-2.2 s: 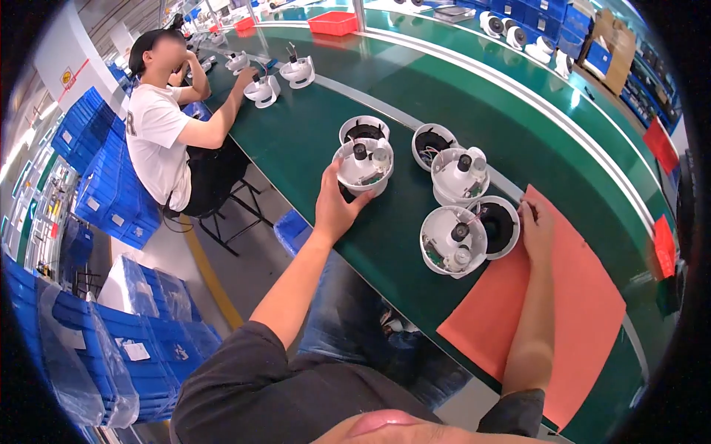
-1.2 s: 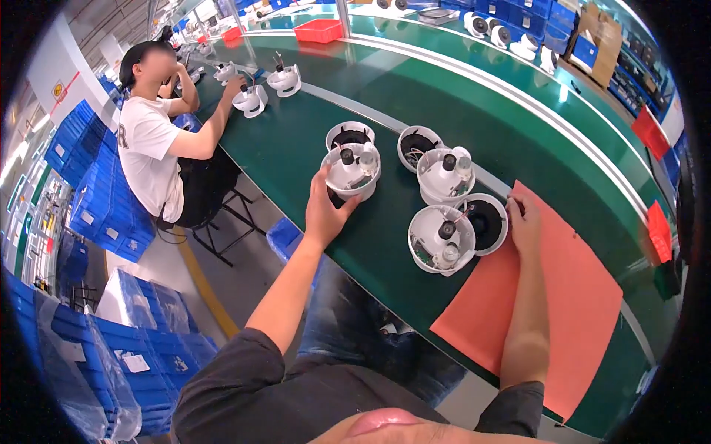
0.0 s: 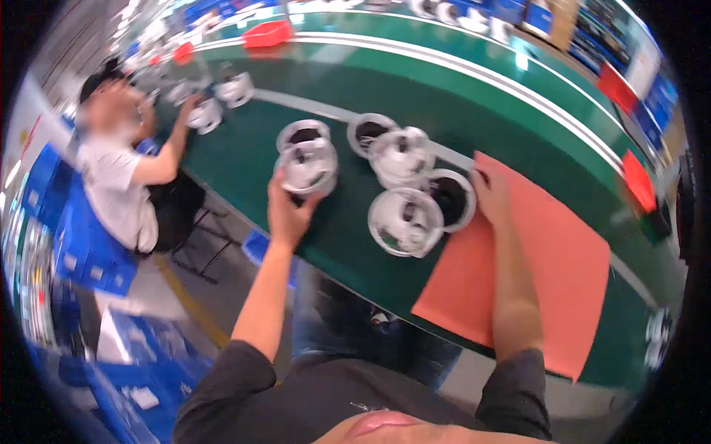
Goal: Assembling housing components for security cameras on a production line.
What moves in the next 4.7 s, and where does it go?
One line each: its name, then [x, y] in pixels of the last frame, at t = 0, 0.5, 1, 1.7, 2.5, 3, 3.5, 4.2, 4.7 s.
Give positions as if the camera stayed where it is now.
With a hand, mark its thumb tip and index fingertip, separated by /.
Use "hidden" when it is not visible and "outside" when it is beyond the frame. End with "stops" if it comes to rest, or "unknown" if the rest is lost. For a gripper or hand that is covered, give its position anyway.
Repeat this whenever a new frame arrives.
right hand: [475, 173]/[476, 167] [470, 174]/[469, 171] [472, 173]/[471, 170] [484, 171]/[484, 161] [488, 166]/[485, 158] [487, 167]/[485, 164] [487, 167]/[485, 165] [483, 171]/[481, 166] [483, 171]/[481, 169]

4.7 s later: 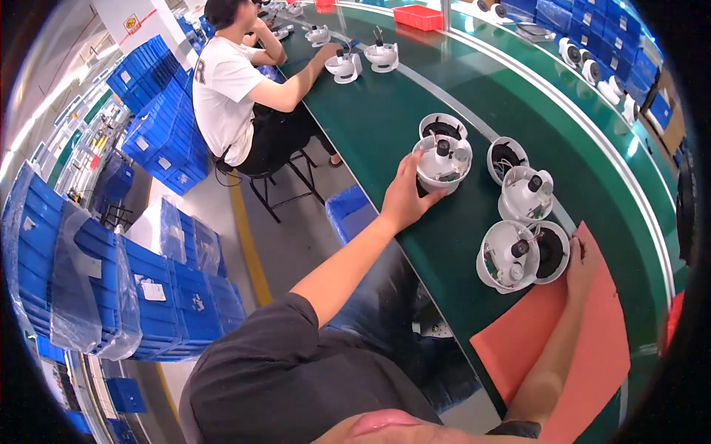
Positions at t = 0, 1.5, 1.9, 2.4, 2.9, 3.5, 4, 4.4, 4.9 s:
left hand: [444, 193]/[420, 152] [440, 193]/[418, 151] [418, 181]/[391, 143] [302, 306]/[440, 419] [339, 304]/[458, 421] [359, 288]/[430, 423] [411, 327]/outside [368, 315]/[421, 425] [401, 149]/[390, 133]

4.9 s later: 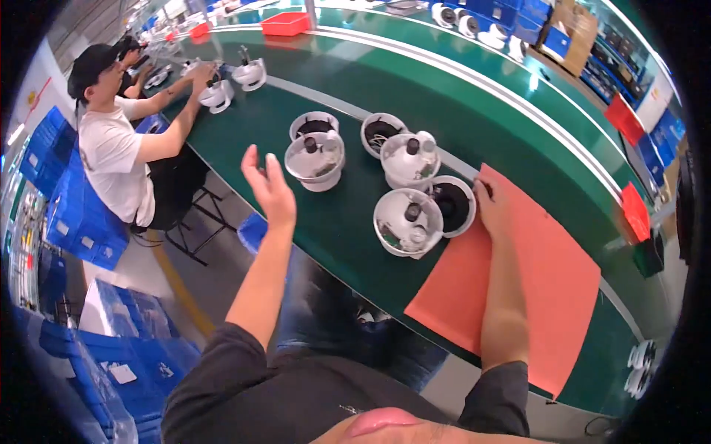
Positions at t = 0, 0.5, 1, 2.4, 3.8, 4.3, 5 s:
left hand: [272, 159]/[260, 147] [297, 163]/[290, 152] [299, 162]/[289, 151] [299, 160]/[279, 143] [333, 173]/[292, 148] stops

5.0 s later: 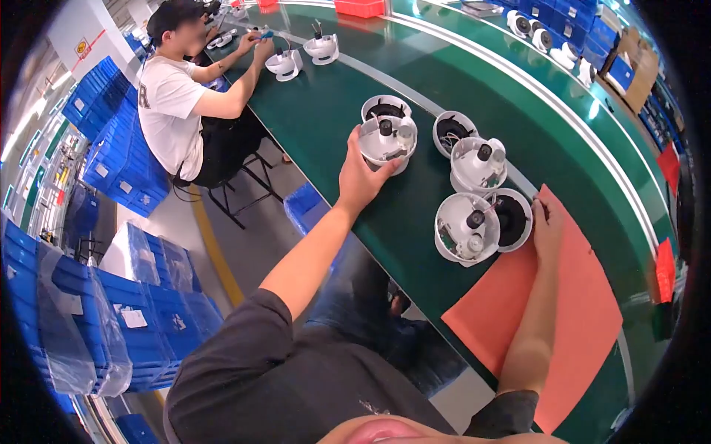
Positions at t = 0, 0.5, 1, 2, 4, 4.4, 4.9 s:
white camera housing: [387, 144] [389, 145] [386, 144] [381, 143] [370, 126] [377, 140] [383, 145]
right hand: [538, 203]/[536, 199] [538, 205]/[537, 201] [540, 207]/[539, 203] [535, 206]/[534, 202] [519, 193]/[519, 191] [522, 196]/[521, 195] [537, 205]/[538, 196]

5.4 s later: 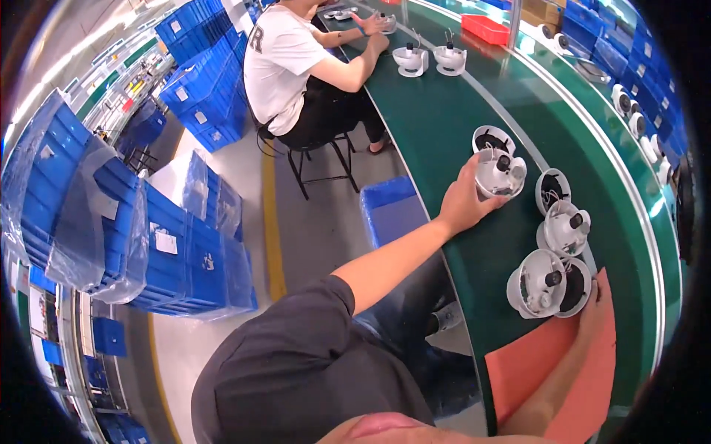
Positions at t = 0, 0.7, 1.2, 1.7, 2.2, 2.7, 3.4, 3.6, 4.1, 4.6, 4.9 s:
white camera housing: [499, 175] [499, 178] [500, 178] [496, 178] [496, 178] [495, 176] [492, 174] [474, 154] stops
left hand: [503, 202]/[479, 154] [504, 200]/[478, 153] [502, 197]/[477, 155] [499, 195]/[479, 155] [498, 196]/[478, 155] [500, 200]/[478, 154] [487, 186]/[476, 151] [471, 163]/[457, 133] stops
right hand: [596, 284]/[600, 273] [596, 285]/[595, 281] [594, 286]/[593, 283] [592, 285]/[593, 282] [591, 285]/[592, 281] [592, 284]/[592, 281] [585, 277]/[585, 272] [582, 264]/[582, 262] stops

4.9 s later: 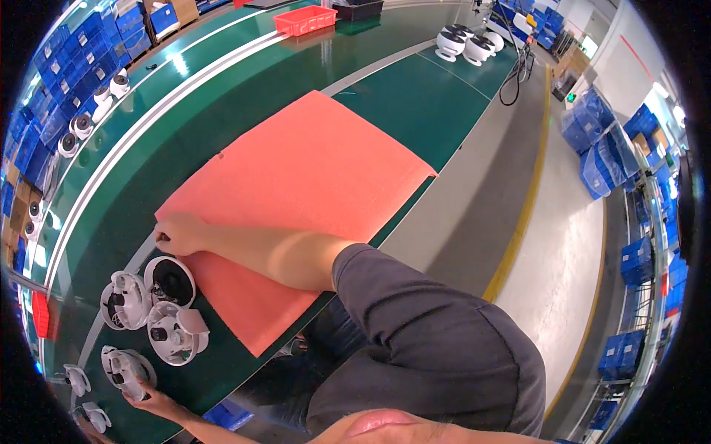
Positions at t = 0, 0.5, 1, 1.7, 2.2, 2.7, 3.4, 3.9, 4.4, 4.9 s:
left hand: [134, 378]/[122, 390] [135, 379]/[122, 391] [136, 381]/[123, 393] [143, 375]/[126, 388] [145, 366]/[125, 385] [146, 366]/[126, 385] unknown
right hand: [161, 245]/[162, 241] [160, 244]/[162, 241] [160, 246]/[162, 242] [167, 240]/[167, 234] [173, 226]/[172, 221] [173, 225]/[173, 222] [171, 228]/[171, 225] [171, 230]/[170, 225] [172, 228]/[171, 224] [169, 235]/[167, 230]

